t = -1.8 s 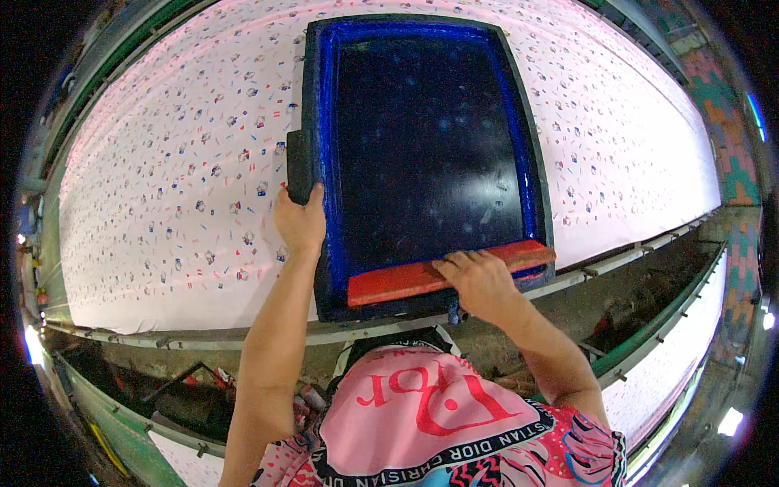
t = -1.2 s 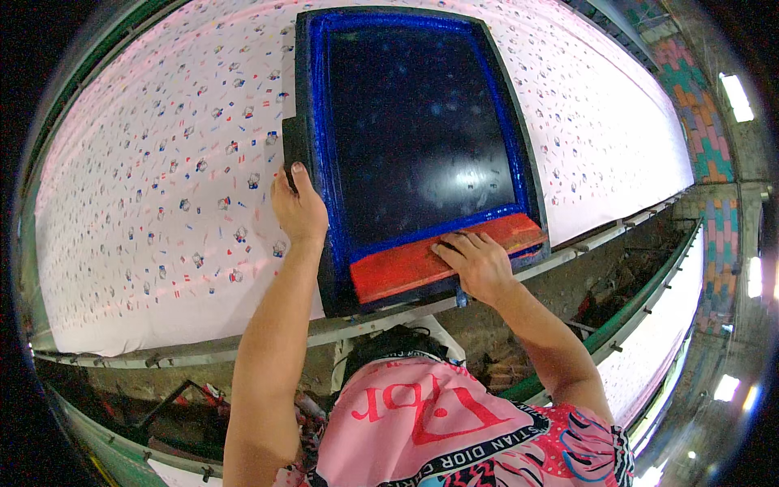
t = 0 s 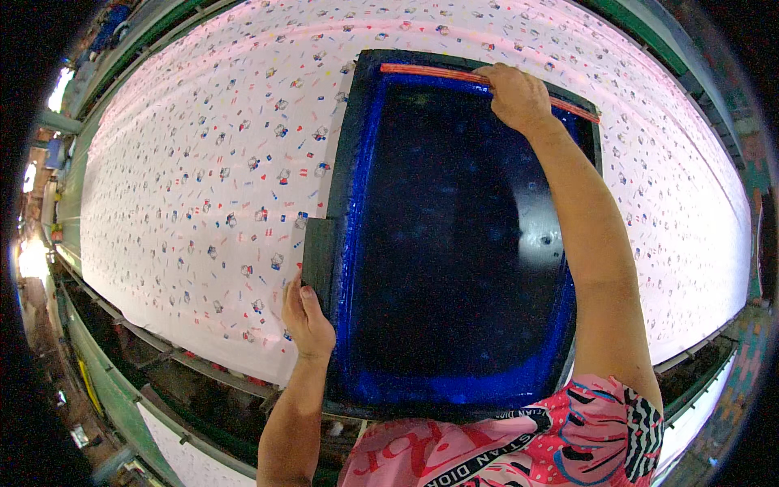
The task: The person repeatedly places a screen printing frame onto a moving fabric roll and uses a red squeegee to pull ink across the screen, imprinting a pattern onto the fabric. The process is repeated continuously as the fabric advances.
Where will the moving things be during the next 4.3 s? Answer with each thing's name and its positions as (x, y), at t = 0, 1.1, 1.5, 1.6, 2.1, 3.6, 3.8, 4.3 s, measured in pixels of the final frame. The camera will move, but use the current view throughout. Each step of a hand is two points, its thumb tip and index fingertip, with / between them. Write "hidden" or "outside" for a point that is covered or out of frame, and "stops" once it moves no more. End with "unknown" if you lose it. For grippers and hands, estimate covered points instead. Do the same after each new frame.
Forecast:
blue-inked screen printing frame: (463, 229) (467, 258) (469, 261) (469, 255) (458, 227) (580, 260) (634, 267) (678, 268)
red squeegee: (497, 84) (475, 320) (457, 389) (453, 397) (452, 409) (531, 397) (591, 380) (649, 363)
left hand: (304, 285)/(303, 267) (313, 258)/(313, 246) (337, 249)/(313, 235) (339, 248)/(314, 237) (315, 247)/(297, 246) (387, 262)/(371, 248) (510, 261)/(490, 245) (620, 281)/(610, 276)
right hand: (493, 92)/(476, 74) (472, 325)/(459, 308) (446, 395)/(441, 377) (434, 404)/(436, 383) (498, 404)/(506, 388) (648, 319)/(649, 293) (679, 307)/(675, 287) (699, 303)/(696, 288)

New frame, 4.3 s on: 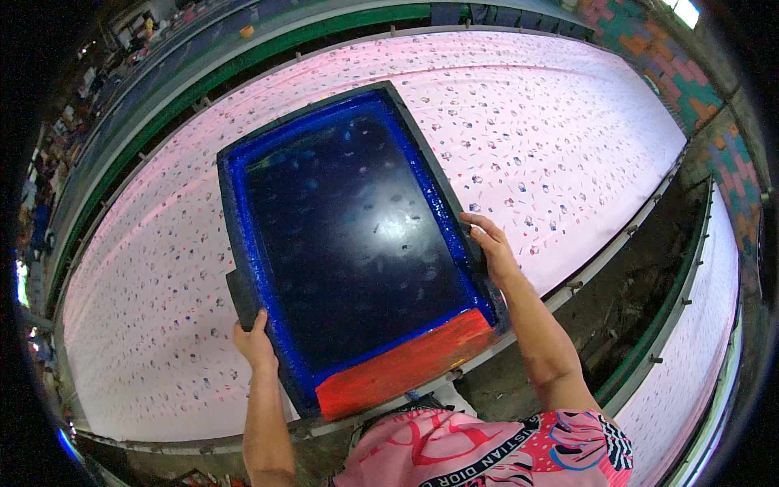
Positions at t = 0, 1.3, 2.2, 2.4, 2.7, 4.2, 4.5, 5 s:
blue-inked screen printing frame: (349, 237) (388, 240) (383, 246) (385, 242) (382, 238) (377, 231) (380, 240) (389, 248)
red squeegee: (408, 364) (438, 344) (444, 349) (442, 349) (437, 342) (353, 144) (370, 190) (425, 304)
left hand: (261, 309)/(255, 310) (305, 295)/(293, 303) (308, 296)/(291, 293) (304, 298)/(286, 293) (303, 301)/(286, 296) (280, 314)/(282, 310) (279, 309)/(281, 308) (287, 292)/(273, 290)
right hand: (472, 230)/(461, 217) (455, 354)/(433, 340) (450, 358)/(427, 344) (441, 358)/(424, 345) (433, 354)/(419, 340) (353, 147)/(349, 146) (371, 194)/(365, 193) (430, 310)/(416, 304)

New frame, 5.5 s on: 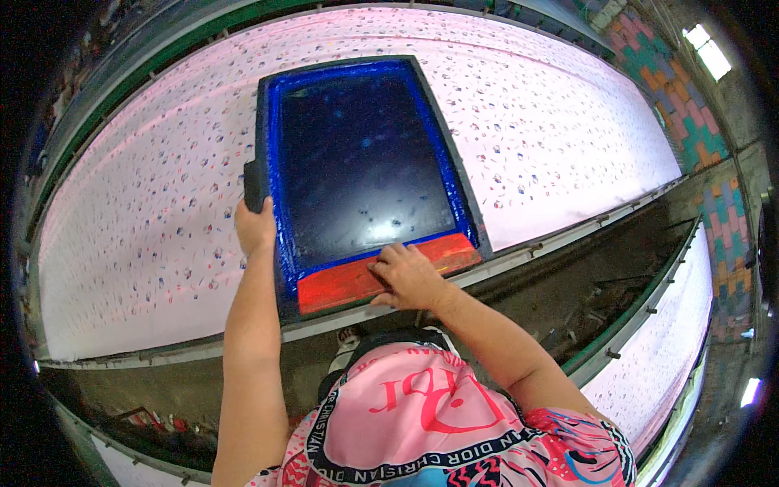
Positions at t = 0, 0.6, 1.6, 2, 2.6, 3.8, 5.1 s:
blue-inked screen printing frame: (362, 170) (362, 165) (382, 154) (483, 130) (545, 136) (546, 144) (555, 139)
red squeegee: (389, 274) (384, 279) (409, 268) (514, 222) (580, 213) (591, 205) (559, 139)
left hand: (268, 198)/(252, 201) (248, 210)/(232, 219) (258, 199)/(249, 203) (379, 148)/(365, 149) (495, 154)/(486, 153) (507, 157)/(496, 151) (515, 144)/(501, 141)
right hand: (376, 300)/(378, 269) (464, 216)/(471, 196) (478, 181)/(484, 175) (550, 160)/(552, 155) (593, 174)/(592, 170) (600, 214)/(591, 205) (559, 146)/(549, 137)

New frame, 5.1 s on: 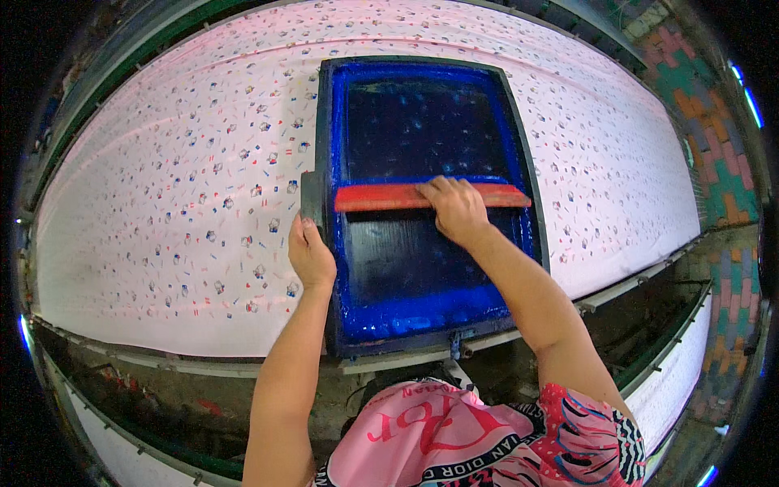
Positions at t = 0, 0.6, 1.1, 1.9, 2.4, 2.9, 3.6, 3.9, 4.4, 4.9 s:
blue-inked screen printing frame: (426, 195) (425, 180) (424, 180) (432, 201) (435, 197) (408, 183) (438, 190) (443, 190) (490, 178) (590, 174)
red squeegee: (435, 196) (425, 78) (427, 75) (452, 255) (456, 320) (469, 321) (466, 318) (469, 321) (528, 307) (625, 265)
left hand: (307, 218)/(307, 206) (299, 230)/(296, 221) (295, 234)/(295, 228) (306, 212)/(300, 208) (323, 207)/(301, 203) (297, 217)/(282, 219) (304, 228)/(293, 228) (299, 230)/(292, 233) (328, 212)/(321, 209) (500, 180)/(490, 177)
right hand: (441, 204)/(422, 188) (424, 85)/(410, 76) (426, 79)/(413, 73) (453, 260)/(440, 251) (442, 338)/(444, 312) (517, 283)/(523, 258) (539, 242)/(541, 225) (554, 240)/(546, 225) (590, 218)/(576, 197) (638, 205)/(631, 191)

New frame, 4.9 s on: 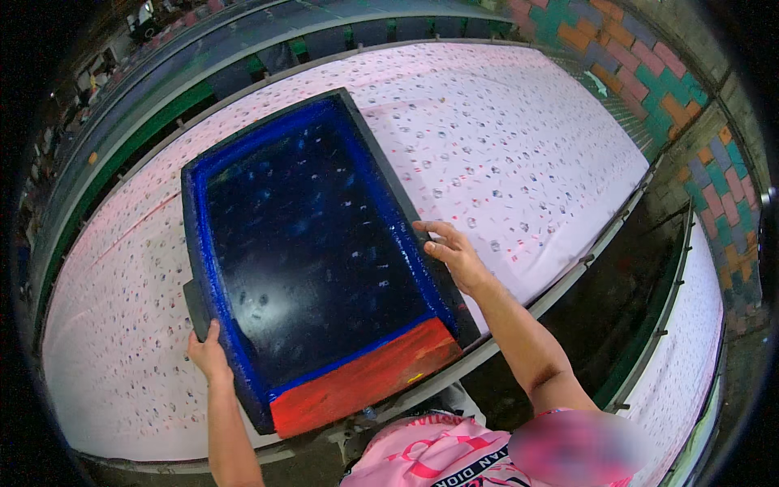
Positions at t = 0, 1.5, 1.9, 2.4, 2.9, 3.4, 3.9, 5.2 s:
blue-inked screen printing frame: (310, 256) (417, 225) (425, 226) (424, 231) (420, 226) (409, 217) (404, 217) (430, 232)
red squeegee: (368, 379) (483, 329) (481, 308) (478, 321) (422, 217) (379, 131) (379, 121) (489, 316)
left hand: (213, 321)/(208, 320) (336, 287)/(325, 290) (343, 280)/(329, 283) (331, 277)/(315, 277) (323, 288)/(317, 281) (317, 299)/(310, 294) (320, 301)/(313, 299) (341, 273)/(305, 274)
right hand: (423, 247)/(415, 226) (513, 333)/(492, 323) (489, 315)/(471, 306) (489, 323)/(468, 314) (432, 223)/(411, 215) (382, 142)/(368, 139) (382, 131)/(370, 128) (485, 327)/(475, 313)

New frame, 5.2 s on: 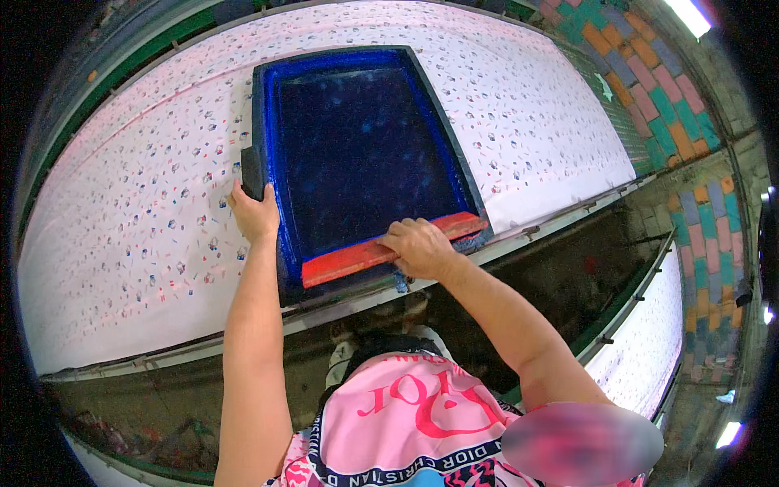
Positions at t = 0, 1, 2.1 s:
blue-inked screen printing frame: (362, 158) (362, 146) (433, 114)
red squeegee: (396, 248) (392, 260) (466, 222)
left hand: (267, 182)/(235, 179) (246, 194)/(231, 202) (300, 157)/(289, 161)
right hand: (393, 261)/(385, 245) (455, 178)/(456, 156) (522, 134)/(513, 119)

